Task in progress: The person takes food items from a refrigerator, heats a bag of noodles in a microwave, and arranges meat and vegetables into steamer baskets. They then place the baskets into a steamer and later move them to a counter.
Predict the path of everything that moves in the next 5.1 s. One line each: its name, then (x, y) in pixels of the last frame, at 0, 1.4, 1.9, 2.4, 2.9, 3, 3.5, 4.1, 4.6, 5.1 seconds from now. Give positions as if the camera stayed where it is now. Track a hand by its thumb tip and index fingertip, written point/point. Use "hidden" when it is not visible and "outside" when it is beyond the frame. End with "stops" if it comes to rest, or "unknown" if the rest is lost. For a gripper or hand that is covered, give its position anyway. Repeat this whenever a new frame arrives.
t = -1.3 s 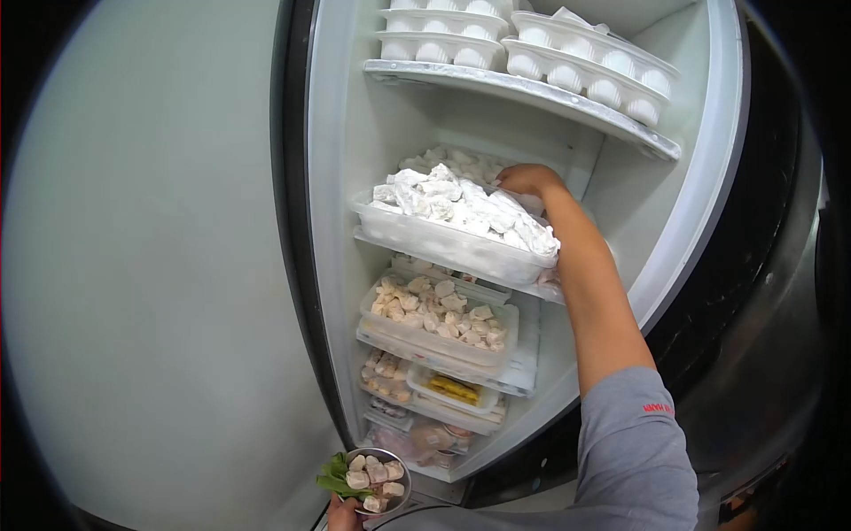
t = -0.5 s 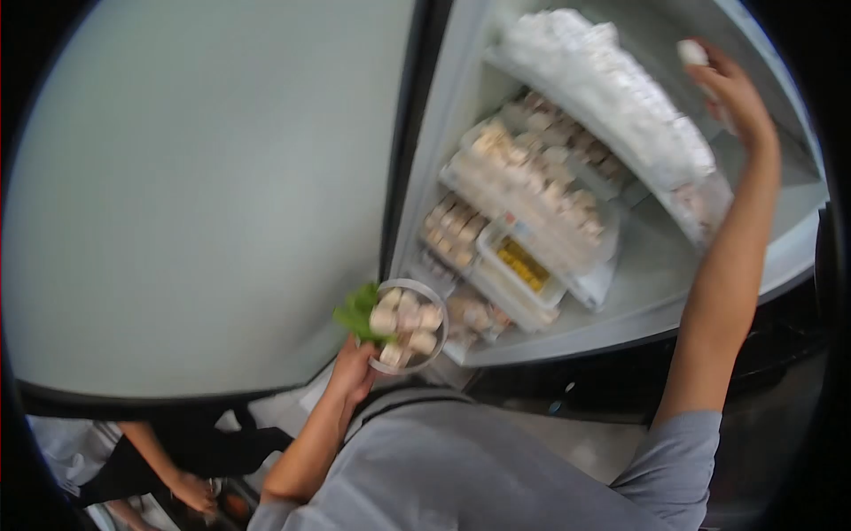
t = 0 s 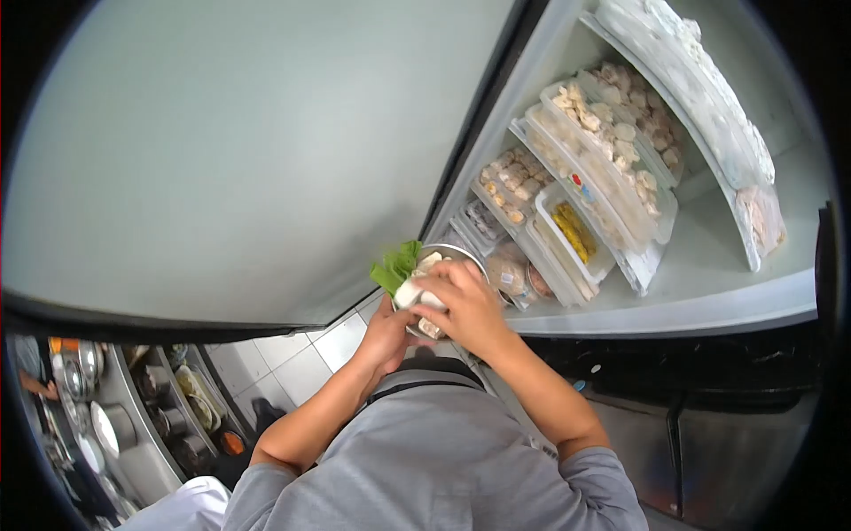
small steel bowl of dumplings and greens: (445, 281) outside outside outside outside outside outside outside outside outside
white frozen food pieces: (410, 293) outside outside outside outside outside outside outside outside outside
grey freezer door: (253, 159) outside hidden hidden hidden hidden hidden hidden hidden hidden
left hand: (414, 306)/(413, 282) outside outside outside outside outside outside outside outside outside
right hand: (423, 305)/(420, 279) outside outside outside outside outside outside outside outside outside

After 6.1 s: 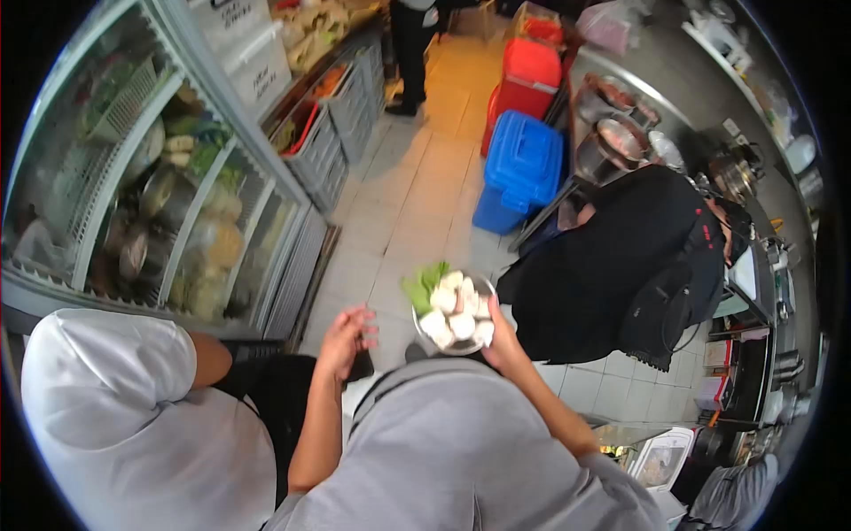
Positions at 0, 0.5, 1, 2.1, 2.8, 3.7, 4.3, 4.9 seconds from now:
small steel bowl of dumplings and greens: (455, 312) (355, 198) (327, 150) (323, 147) (283, 172) (295, 183) (294, 178) (304, 168)
white frozen food pieces: (433, 325) (346, 216) (323, 169) (319, 165) (278, 189) (283, 202) (283, 178) (292, 168)
glass refrigerator door: (153, 186) (153, 186) (153, 186) (142, 178) (158, 271) (170, 229) (175, 186) (171, 184)
left hand: (361, 315)/(364, 305) (228, 262)/(224, 259) (146, 258)/(139, 277) (96, 315)/(108, 311) (187, 302)/(190, 305) (198, 280)/(190, 275) (196, 277)/(188, 273) (193, 274)/(191, 278)
right hand: (492, 296)/(466, 296) (370, 167)/(352, 183) (331, 120)/(321, 141) (330, 117)/(321, 138) (291, 142)/(285, 161) (310, 162)/(303, 172) (310, 154)/(303, 167) (320, 146)/(313, 158)

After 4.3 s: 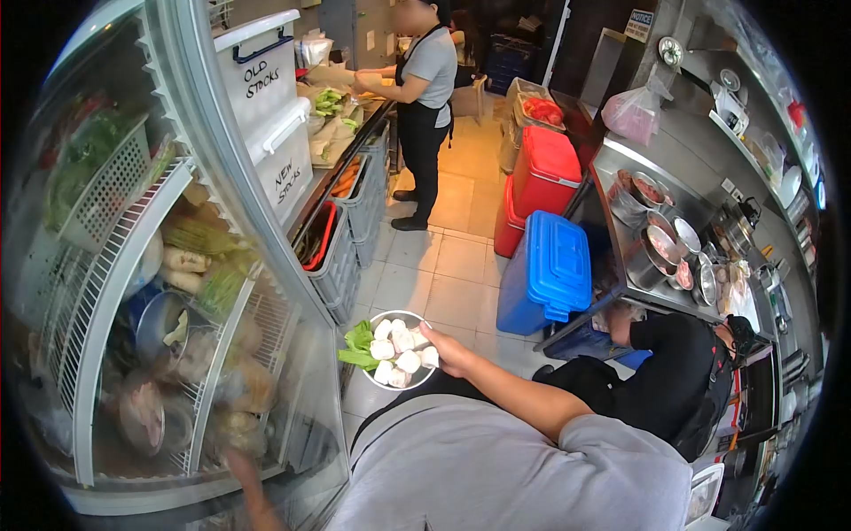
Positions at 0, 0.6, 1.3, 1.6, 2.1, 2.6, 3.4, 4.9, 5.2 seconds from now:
small steel bowl of dumplings and greens: (399, 350) (414, 338) (411, 338) (399, 339) (375, 366) (345, 380) (359, 407) hidden hidden
white frozen food pieces: (382, 349) (396, 337) (401, 359) (388, 359) (372, 390) (325, 389) (368, 433) hidden hidden
glass refrigerator door: (186, 319) (185, 326) (215, 487) (212, 495) (194, 506) (140, 403) (144, 355) hidden hidden
clear bag of noodles: hidden hidden (232, 459) (232, 476) (246, 528) outside outside hidden hidden
left hand: (242, 445)/(229, 440) (250, 457)/(243, 455) (235, 461)/(234, 457) (230, 473)/(228, 474) outside/(233, 521) outside outside unknown
right hand: (422, 320)/(404, 331) (437, 310)/(421, 321) (433, 308)/(414, 321) (420, 309)/(400, 323) (390, 328)/(373, 347) (349, 339)/(341, 361) (351, 368)/(347, 389) unknown

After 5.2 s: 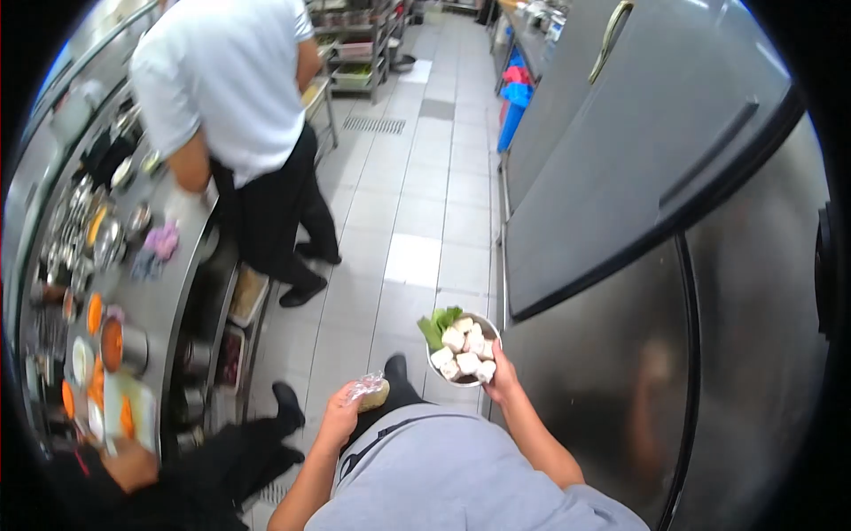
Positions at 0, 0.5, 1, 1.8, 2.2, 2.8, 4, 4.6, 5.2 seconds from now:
small steel bowl of dumplings and greens: (464, 349) (507, 192) (482, 87) (500, 47) (488, 21) (489, 15) outside outside outside
white frozen food pieces: (443, 358) (495, 173) (473, 69) (493, 35) (482, 11) (483, 9) outside outside hidden
clear bag of noodles: (371, 393) (435, 150) (435, 104) (447, 42) (447, 29) (459, 6) outside outside outside
left hand: (363, 389)/(372, 379) (431, 125)/(435, 127) (442, 92)/(440, 97) (454, 35)/(453, 41) (446, 23)/(445, 25) outside/(462, 2) outside outside outside
right hand: (497, 336)/(475, 335) (535, 169)/(518, 170) (498, 64)/(487, 67) (511, 34)/(505, 36) (496, 9)/(490, 10) (494, 7)/(490, 9) outside outside outside

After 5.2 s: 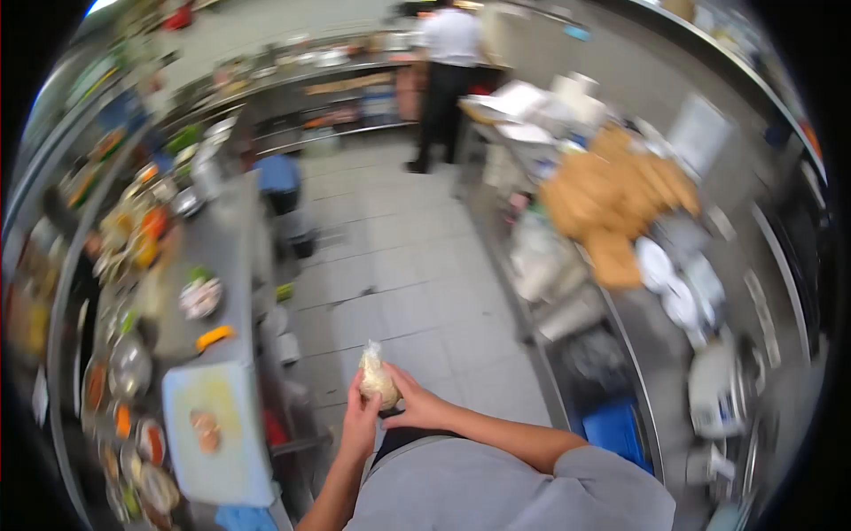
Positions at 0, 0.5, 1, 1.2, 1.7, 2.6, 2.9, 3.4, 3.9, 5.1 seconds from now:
clear bag of noodles: (376, 380) (668, 360) (814, 328) (815, 321) (813, 304) hidden hidden (804, 261) hidden hidden
left hand: (371, 390)/(359, 368) (551, 406)/(555, 395) (705, 329)/(705, 326) (738, 323)/(739, 319) (787, 295)/(794, 283) (797, 308)/(806, 294) (803, 302)/(808, 287) (713, 325)/(710, 324) (458, 435)/(454, 444) (294, 529)/(294, 528)
right hand: (383, 421)/(383, 362) (680, 364)/(683, 353) unknown

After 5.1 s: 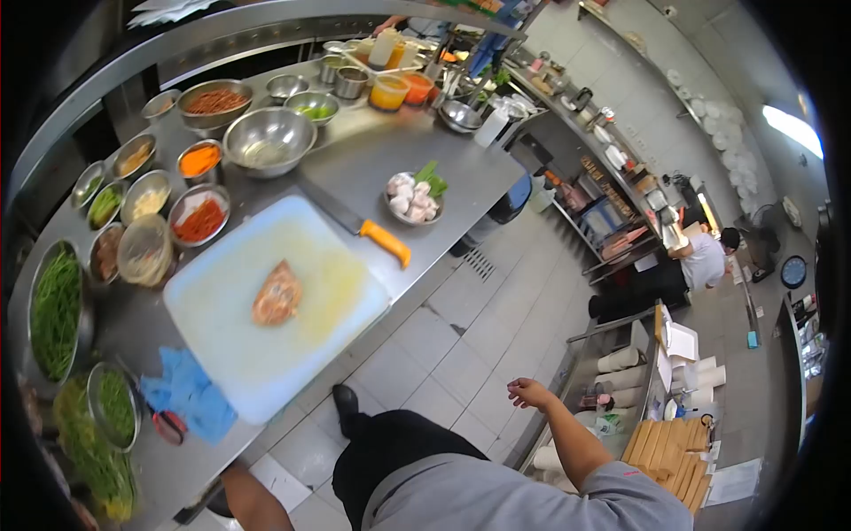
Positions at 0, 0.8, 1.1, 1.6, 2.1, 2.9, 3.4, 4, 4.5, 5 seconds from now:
large white bowl: hidden (394, 426) (576, 329) (648, 245) (637, 202) (639, 154) (631, 145) (625, 151) (617, 133) hidden
left hand: (209, 422)/(207, 418) (357, 447)/(354, 437) (498, 353)/(494, 348) (564, 268)/(555, 274) (523, 219)/(517, 223) (563, 182)/(554, 188) (573, 187)/(568, 187) (577, 202)/(575, 208) (584, 252)/(581, 258) (582, 291)/(578, 294)
right hand: (508, 385)/(508, 386) (492, 430)/(492, 421) (546, 360)/(543, 348) (619, 284)/(613, 283) (621, 242)/(617, 243) (631, 166)/(626, 167) (623, 156)/(617, 157) (616, 159)/(615, 159) (606, 163)/(604, 165) (576, 199)/(570, 197)

